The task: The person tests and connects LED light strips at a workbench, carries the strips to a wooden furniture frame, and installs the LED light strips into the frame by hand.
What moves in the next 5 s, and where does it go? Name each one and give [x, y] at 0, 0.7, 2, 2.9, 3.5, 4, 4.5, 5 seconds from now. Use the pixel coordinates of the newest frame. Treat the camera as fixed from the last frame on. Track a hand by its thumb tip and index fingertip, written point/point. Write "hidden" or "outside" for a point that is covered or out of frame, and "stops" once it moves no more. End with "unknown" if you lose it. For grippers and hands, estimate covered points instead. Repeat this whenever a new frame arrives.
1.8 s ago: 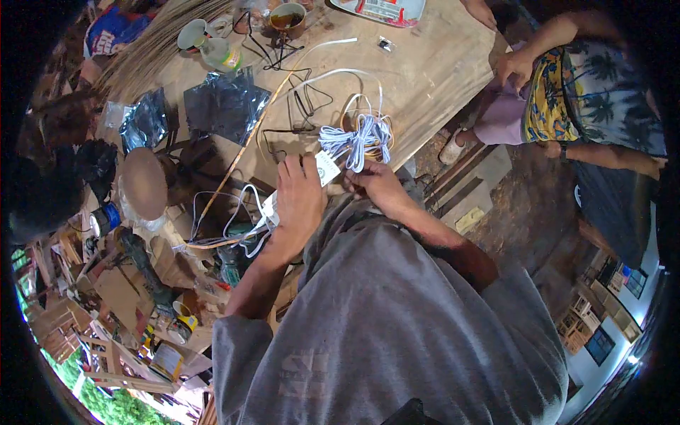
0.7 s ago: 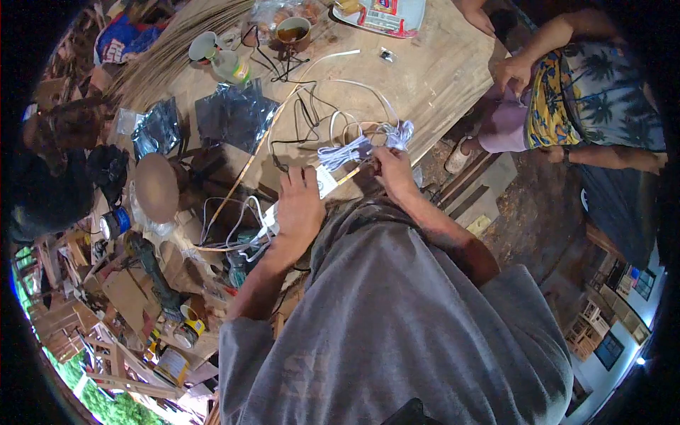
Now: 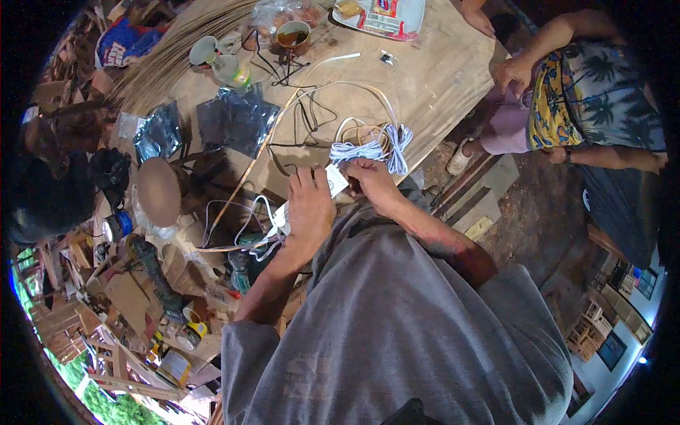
white LED power supply box: [329, 184] [324, 182] [320, 183] [314, 178] [296, 197] [281, 186] [286, 184] [275, 206]
white power cord with plug: [260, 215] [260, 215] [253, 186] [234, 178] [219, 185] [207, 170] [215, 167] [223, 166]
thin black cable: [306, 123] [306, 123] [306, 123] [306, 123] [302, 127] [300, 125] [302, 125] [322, 108]
left hand: [325, 191]/[318, 167] [326, 193]/[314, 165] [333, 187]/[344, 162] [305, 186]/[288, 171] [279, 173]/[276, 171] [279, 163]/[270, 165] [285, 160]/[274, 162] [254, 176]/[263, 173]
right hand: [343, 164]/[346, 174] [347, 162]/[345, 172] [365, 134]/[360, 149] [336, 203]/[334, 176] [318, 186]/[318, 185] [308, 180]/[315, 177] [315, 173]/[320, 172] [352, 101]/[353, 108]

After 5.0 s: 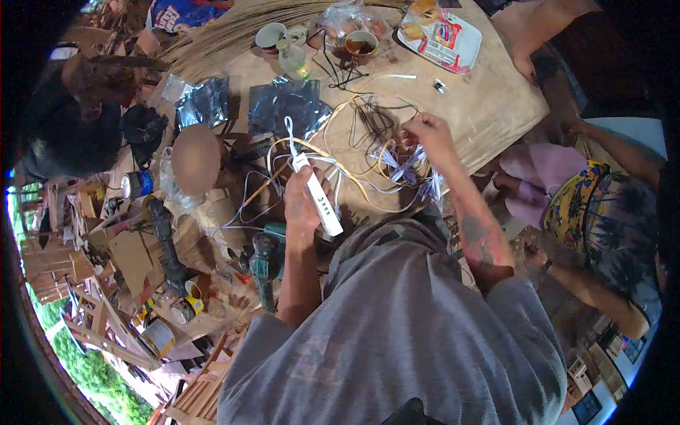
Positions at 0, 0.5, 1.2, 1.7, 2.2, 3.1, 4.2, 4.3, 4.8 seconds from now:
white LED power supply box: [319, 199] [323, 222] [370, 184] [396, 181] [403, 180] [398, 199] [476, 128] [471, 123] [472, 120]
yellow LED strip with loose white lead: [273, 176] [273, 176] [273, 176] [273, 176] [273, 176] [273, 176] [285, 169] [276, 177] [288, 161]
white power cord with plug: [289, 147] [268, 176] [314, 147] [306, 156] [316, 150] [315, 125] [307, 160] stops
thin black cable: [376, 119] [383, 102] [382, 109] stops
left hand: [306, 166]/[313, 166] [311, 207]/[306, 185] [336, 136]/[343, 139] [372, 141]/[370, 144] [378, 130]/[380, 135] [314, 106]/[320, 111] [238, 210]/[229, 198] [243, 222]/[232, 209] [253, 196]/[248, 187]
right hand: [408, 119]/[407, 126] [436, 93]/[441, 97] [375, 202]/[381, 190] [396, 199]/[404, 193] [407, 195]/[410, 195] [386, 197]/[384, 185] [475, 112]/[475, 113] [470, 107]/[470, 107] [471, 104]/[477, 96]

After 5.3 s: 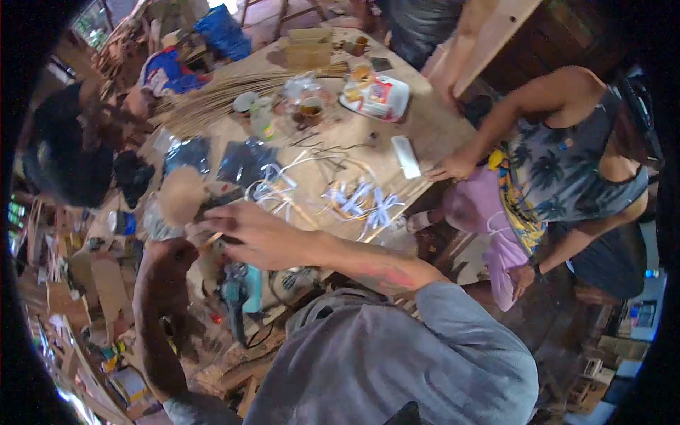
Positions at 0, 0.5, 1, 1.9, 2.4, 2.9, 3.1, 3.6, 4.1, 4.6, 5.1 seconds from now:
yellow LED strip with loose white lead: [218, 236] [132, 223] [244, 186] [410, 243] [388, 237] [368, 302] [396, 289] [362, 246] [485, 306] [454, 329] [440, 329]
left hand: [192, 253]/[189, 254] [78, 303]/[79, 303] [64, 288]/[62, 274] [221, 229]/[223, 213] [88, 240]/[88, 226] unknown
right hand: [233, 245]/[221, 226] [165, 197]/[178, 195] [544, 141]/[535, 149] [441, 213]/[439, 208] [426, 207]/[428, 203] [475, 270]/[481, 249] [498, 297]/[516, 258] [346, 306]/[360, 253] [558, 324]/[560, 307] [536, 337]/[535, 328] [541, 340]/[537, 334]

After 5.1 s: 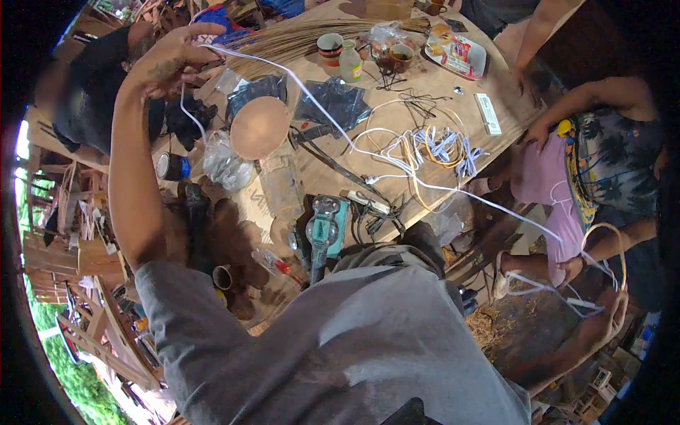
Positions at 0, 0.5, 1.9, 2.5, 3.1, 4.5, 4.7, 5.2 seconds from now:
yellow LED strip with loose white lead: [608, 227] [407, 165] [449, 169] [558, 206] [551, 253] [369, 198] [314, 177] [341, 163]
left hand: [211, 50]/[222, 31] [362, 201]/[370, 143] [384, 173]/[381, 155] [200, 129]/[221, 120] [138, 128]/[146, 105] [265, 234]/[263, 226] [210, 207]/[210, 200] [182, 197]/[177, 202]
right hand: [616, 293]/[612, 288] [415, 211]/[413, 200] [446, 190]/[445, 133] [555, 229]/[561, 213] [542, 251]/[544, 245] [453, 179]/[449, 171] [483, 157]/[481, 153] [496, 148]/[497, 147]

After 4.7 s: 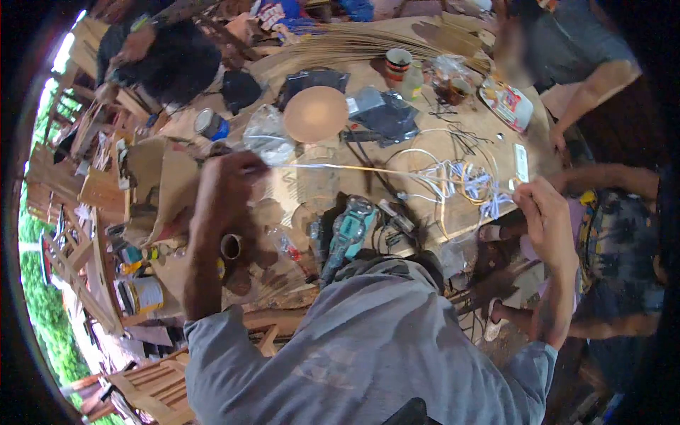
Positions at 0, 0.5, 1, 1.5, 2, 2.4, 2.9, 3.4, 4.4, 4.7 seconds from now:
yellow LED strip with loose white lead: [382, 171] [400, 169] [385, 166] [384, 164] [424, 169] [432, 193] [453, 229] [458, 215] [405, 215] [395, 183]
left hand: [262, 169]/[263, 163] [229, 151]/[220, 156] [223, 149]/[217, 150] [210, 147]/[204, 150] [211, 136]/[205, 134] [202, 139]/[191, 136] [218, 254]/[196, 248] [139, 295]/[134, 289] [128, 373]/[129, 366] [130, 399]/[133, 398]
right hand: [522, 197]/[522, 193] [527, 195]/[528, 195] [535, 204]/[535, 205] [548, 205]/[547, 206] [548, 219]/[547, 216] [522, 202]/[530, 189] [521, 198]/[522, 190] [543, 196]/[540, 196] [511, 155]/[507, 156] [502, 100]/[496, 99]

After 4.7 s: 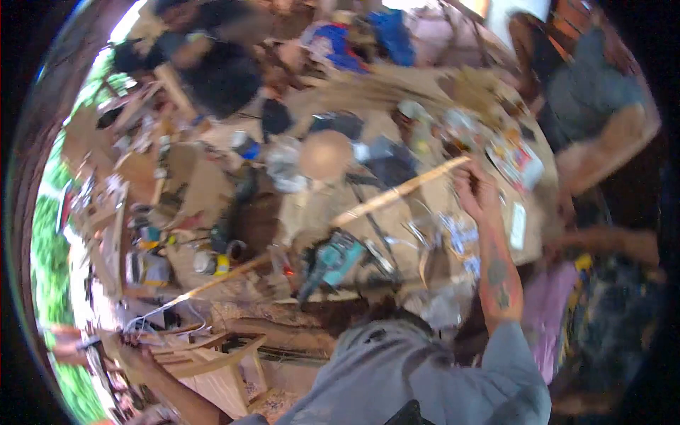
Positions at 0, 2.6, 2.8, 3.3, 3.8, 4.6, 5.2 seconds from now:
yellow LED strip with loose white lead: [340, 221] [449, 332] [418, 295] [416, 277] [404, 255] [411, 292] [508, 335]
left hand: [111, 332]/[114, 332] [167, 345]/[156, 325] [178, 322]/[171, 307] [168, 301]/[165, 292] [224, 337]/[216, 321] [190, 307]/[177, 293] [243, 224]/[244, 221]
right hand: [473, 158]/[468, 157] [512, 257]/[520, 240] [526, 244]/[533, 237] [532, 234]/[531, 237] [375, 297]/[372, 284] [452, 281]/[450, 279] [549, 354]/[553, 348]

